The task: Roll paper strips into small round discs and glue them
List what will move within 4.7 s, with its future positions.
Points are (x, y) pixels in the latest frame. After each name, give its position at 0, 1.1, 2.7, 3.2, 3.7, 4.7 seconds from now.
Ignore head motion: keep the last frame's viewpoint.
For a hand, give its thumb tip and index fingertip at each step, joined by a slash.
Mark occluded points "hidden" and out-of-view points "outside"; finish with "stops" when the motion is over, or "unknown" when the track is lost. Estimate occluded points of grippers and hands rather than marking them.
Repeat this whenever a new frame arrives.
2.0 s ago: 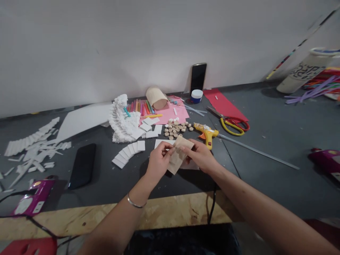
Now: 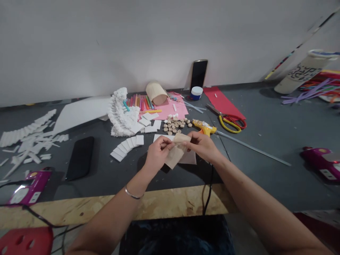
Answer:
folded beige paper: (177, 150) (175, 151) (167, 139) (171, 141) (177, 144) (176, 148)
red and yellow handled scissors: (227, 120) (227, 120) hidden (220, 212) (216, 205) (242, 216)
left hand: (175, 144)/(171, 146) (174, 141)/(174, 140) (165, 135)/(166, 135) (171, 139)/(170, 137) (177, 143)/(176, 139) (177, 145)/(176, 139)
right hand: (181, 143)/(187, 144) (175, 150)/(172, 146) unknown

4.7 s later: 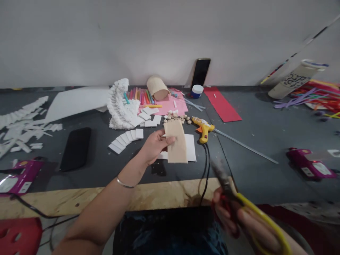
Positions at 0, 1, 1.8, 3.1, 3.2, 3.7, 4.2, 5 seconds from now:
folded beige paper: (176, 142) (156, 158) (166, 158) (169, 160) (173, 161) (171, 162) (171, 163) (177, 165)
red and yellow handled scissors: (236, 204) (215, 215) (214, 216) (215, 220) (215, 219) (215, 219) (215, 223) (214, 222)
left hand: (178, 139)/(176, 133) (159, 156)/(163, 154) (174, 157)/(174, 157) (178, 162)/(178, 159) (180, 164)/(181, 160) (180, 165)/(180, 161) (180, 166)/(180, 161) (186, 167)/(187, 165)
right hand: (235, 204)/(215, 198) (224, 224)/(200, 205) (223, 214)/(191, 215) (222, 209)/(189, 215) (223, 210)/(188, 215) (225, 206)/(190, 217) (222, 213)/(193, 220) (221, 214)/(193, 218)

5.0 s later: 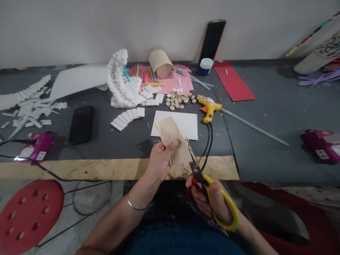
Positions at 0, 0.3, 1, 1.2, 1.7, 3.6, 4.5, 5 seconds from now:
folded beige paper: (174, 140) (177, 145) (178, 149) (180, 151) (173, 143) (177, 143) (180, 143) (181, 141)
left hand: (182, 140)/(184, 141) (185, 144)/(185, 142) (183, 139)/(186, 141) (184, 141)/(185, 142) (179, 137)/(180, 135) (178, 133)/(185, 136) (182, 132)/(187, 137) (183, 135)/(187, 137)
right hand: (214, 182)/(187, 186) (217, 177)/(185, 182) (211, 180)/(188, 186) (219, 182)/(185, 183) (215, 183)/(184, 186) (226, 183)/(189, 187) stops

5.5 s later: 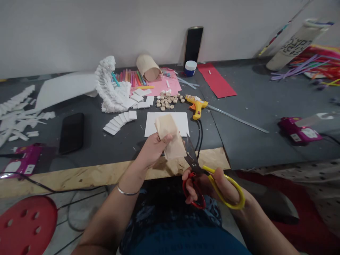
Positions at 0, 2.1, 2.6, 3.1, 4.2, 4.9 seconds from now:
folded beige paper: (171, 137) (174, 144) (174, 147) (175, 147) (176, 148) (171, 118)
red and yellow handled scissors: (203, 174) hidden (198, 170) (197, 167) (201, 166) (223, 96)
left hand: (174, 134)/(180, 136) (184, 149)/(184, 146) (184, 153)/(184, 148) (187, 154)/(186, 150) (186, 157)/(186, 151) (170, 123)/(169, 120)

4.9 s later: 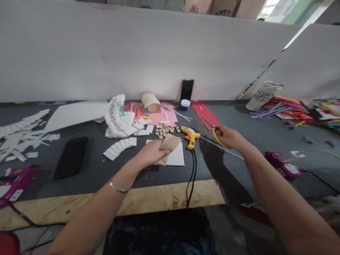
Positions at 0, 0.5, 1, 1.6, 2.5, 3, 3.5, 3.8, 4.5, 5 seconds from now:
folded beige paper: (169, 147) (175, 149) (165, 146) (166, 142) stops
black smartphone: (71, 157) (71, 157) (71, 157) (71, 157) (71, 157) (71, 157) (74, 148) (80, 144) (79, 149) (76, 152)
left hand: (168, 152)/(167, 149) (170, 159)/(171, 143) (165, 152)/(163, 144) (167, 148)/(166, 143) (161, 145)/(160, 148) (158, 143)/(160, 141) (86, 150)/(63, 151) (92, 146)/(72, 145) (90, 143)/(60, 138) (65, 162)/(52, 150)
right hand: (212, 135)/(213, 129) (175, 147)/(171, 145) (176, 144)/(175, 145) (174, 145)/(174, 147) (171, 145)/(172, 148) (174, 145)/(175, 146) stops

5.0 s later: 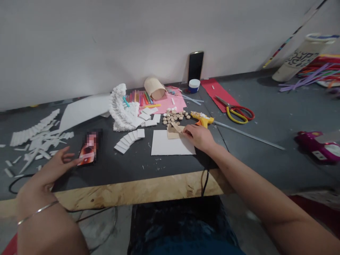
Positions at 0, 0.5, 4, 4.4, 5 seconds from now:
black smartphone: (89, 148) (89, 148) (89, 148) (108, 137) (108, 138)

